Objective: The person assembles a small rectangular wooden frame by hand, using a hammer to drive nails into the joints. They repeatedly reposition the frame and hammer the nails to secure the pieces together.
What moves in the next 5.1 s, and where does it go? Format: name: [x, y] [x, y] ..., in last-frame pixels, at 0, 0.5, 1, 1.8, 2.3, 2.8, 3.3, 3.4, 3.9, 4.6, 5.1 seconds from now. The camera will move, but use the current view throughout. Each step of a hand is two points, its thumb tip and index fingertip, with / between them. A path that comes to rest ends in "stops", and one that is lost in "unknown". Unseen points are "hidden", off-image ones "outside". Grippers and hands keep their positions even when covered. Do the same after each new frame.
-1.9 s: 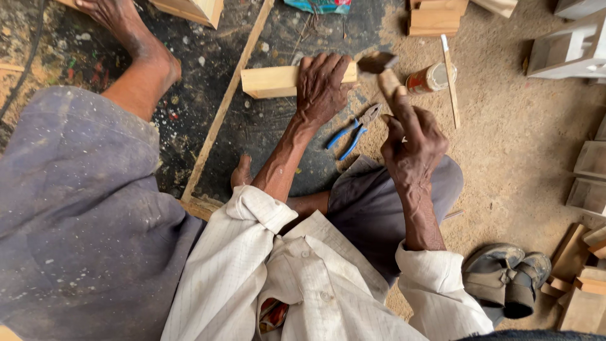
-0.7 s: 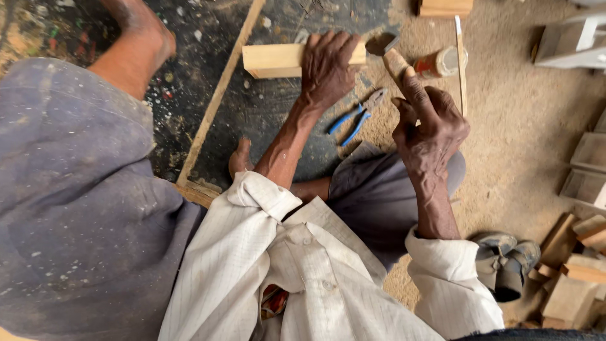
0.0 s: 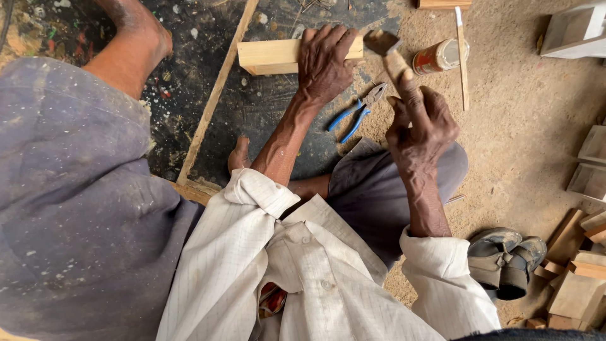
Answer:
wooden-handled hammer: [397, 66] [390, 64] [384, 65] [384, 65] [381, 66] [386, 70] [391, 72] [382, 67] [381, 67] [393, 66] [391, 65]
right hand: [398, 91]/[407, 75] [394, 95]/[400, 72] [395, 102]/[394, 73] [390, 99]/[396, 75] [387, 101]/[392, 75] [388, 100]/[393, 77] [393, 93]/[398, 75] [390, 99]/[391, 77] [389, 99]/[393, 77] [390, 93]/[398, 71] [396, 94]/[398, 70]

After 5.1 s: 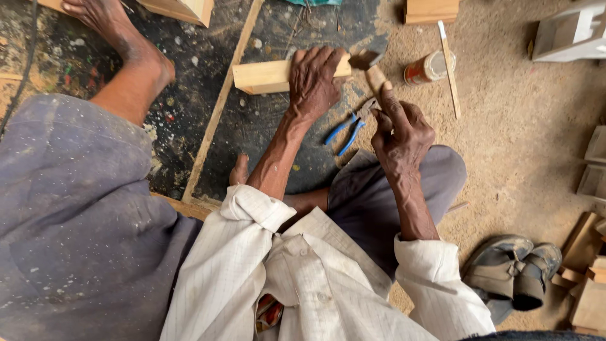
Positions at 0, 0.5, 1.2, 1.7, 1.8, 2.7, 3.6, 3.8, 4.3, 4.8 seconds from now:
wooden-handled hammer: [378, 81] [375, 81] [371, 84] [364, 103] [370, 98] [365, 113] [373, 76] [384, 78] [363, 94] [357, 98]
left hand: [339, 77]/[340, 49] [337, 75]/[339, 52] [331, 80]/[333, 50] [322, 82]/[331, 56] [322, 80]/[332, 54] [345, 77]/[349, 48] [338, 78]/[334, 24] [336, 72]/[339, 26] [273, 75]/[269, 75] [257, 48]/[261, 45]
right hand: [385, 108]/[385, 86] [381, 114]/[383, 87] [375, 117]/[378, 86] [360, 118]/[370, 100] [358, 120]/[368, 100] [359, 128]/[366, 110] [380, 109]/[382, 83] [377, 107]/[390, 85] [357, 107]/[368, 92] [351, 108]/[360, 94]

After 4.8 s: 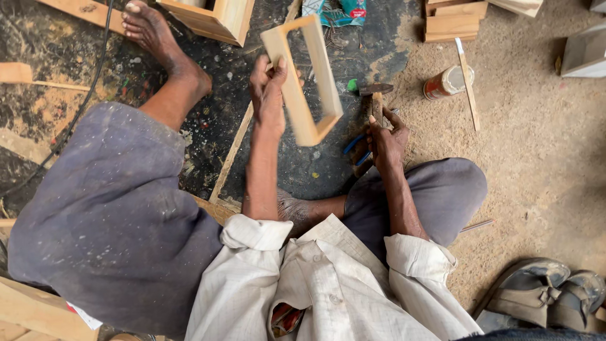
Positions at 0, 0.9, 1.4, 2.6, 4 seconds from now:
small rectangular wooden frame: [302, 80] [307, 104] [307, 104] [307, 104] [302, 106]
small metal nail: hidden hidden hidden [319, 79] [351, 88]
left hand: [284, 62]/[287, 59] [315, 47]/[321, 44] [305, 45]/[314, 39] [314, 88]/[319, 78] [348, 91]/[346, 73]
right hand: [371, 119]/[381, 106] [370, 120]/[380, 110] [369, 118]/[379, 108] [365, 121]/[378, 108] [387, 124]/[396, 100]

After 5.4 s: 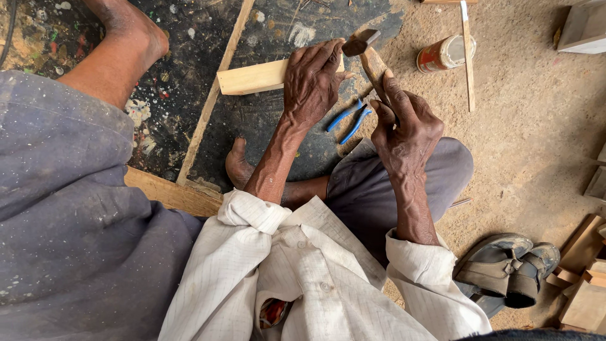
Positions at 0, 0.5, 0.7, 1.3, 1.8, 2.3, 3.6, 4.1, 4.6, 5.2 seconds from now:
wooden-handled hammer: [376, 69] [366, 65] [363, 66] [368, 62] [372, 59] [367, 59] [371, 63] [381, 67] [378, 65] [385, 67]
left hand: [337, 65]/[339, 42] [331, 66]/[339, 43] [332, 69]/[340, 50] [338, 64]/[338, 48] [343, 71]/[324, 24] [336, 68]/[323, 18] [335, 73]/[323, 17] [338, 69]/[325, 15] [336, 69]/[326, 18] [341, 69]/[322, 13]
right hand: [382, 101]/[388, 75] [381, 101]/[382, 76] [380, 97]/[380, 75] [382, 104]/[379, 72] [384, 91]/[386, 65] [383, 90]/[385, 69] [377, 100]/[371, 70] [378, 103]/[373, 65] stops

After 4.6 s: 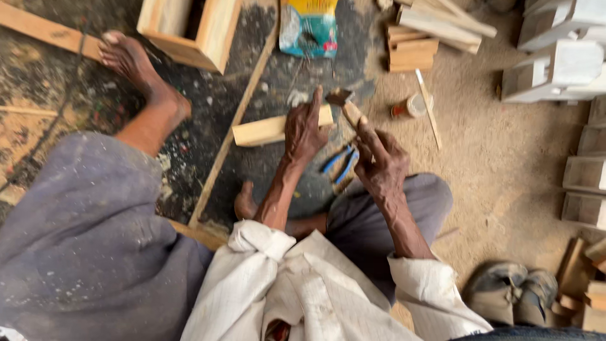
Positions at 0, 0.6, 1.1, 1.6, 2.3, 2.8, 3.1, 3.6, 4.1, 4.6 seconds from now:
small rectangular wooden frame: [282, 128] [281, 128] [281, 128] [282, 128] [283, 121] [288, 121] [298, 117] [292, 112] [301, 113] [300, 126]
wooden-handled hammer: [353, 114] [357, 115] [354, 116] [350, 117] [350, 156] [342, 169] stops
left hand: [327, 124]/[316, 88] [331, 124]/[313, 84] [328, 123]/[313, 80] [328, 121]/[314, 79] [328, 120]/[314, 86] [286, 112]/[260, 93] [286, 130]/[260, 96] [267, 129]/[256, 97] [260, 137]/[239, 84] [269, 166]/[206, 73]
right hand: [364, 141]/[359, 119] [364, 146]/[358, 119] [358, 144]/[357, 120] [354, 150]/[353, 123] [342, 154]/[352, 135] [336, 134]/[354, 108] [316, 118]/[325, 114] [327, 114]/[337, 120] [358, 115]/[368, 97] [369, 135]/[385, 118]

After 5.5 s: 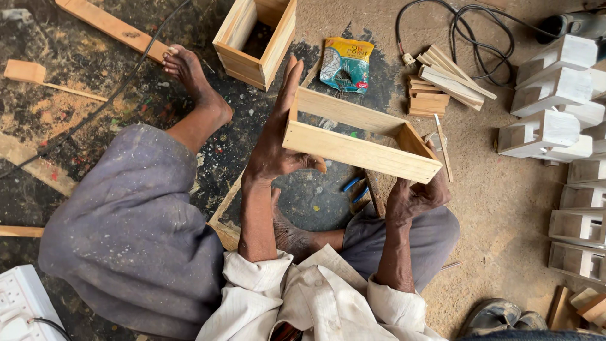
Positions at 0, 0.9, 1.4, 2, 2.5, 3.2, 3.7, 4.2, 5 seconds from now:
small rectangular wooden frame: [358, 135] [350, 137] [349, 141] [359, 141] [344, 156] [342, 158] [339, 151] [343, 159] [335, 147]
left hand: [325, 178]/[295, 72] [301, 115]/[304, 101] [283, 99]/[308, 113] [306, 109]/[319, 124] [309, 132]/[305, 133] [308, 134]/[303, 133] [306, 127]/[304, 129] [309, 136]/[295, 123] [284, 125]/[298, 138]
right hand: [407, 159]/[426, 147] [403, 151]/[404, 154] [422, 153]/[400, 142] [429, 152]/[416, 133] [379, 151]/[395, 136] [379, 156]/[398, 137] [376, 155]/[399, 137] [393, 156]/[404, 131] [389, 140]/[374, 133]

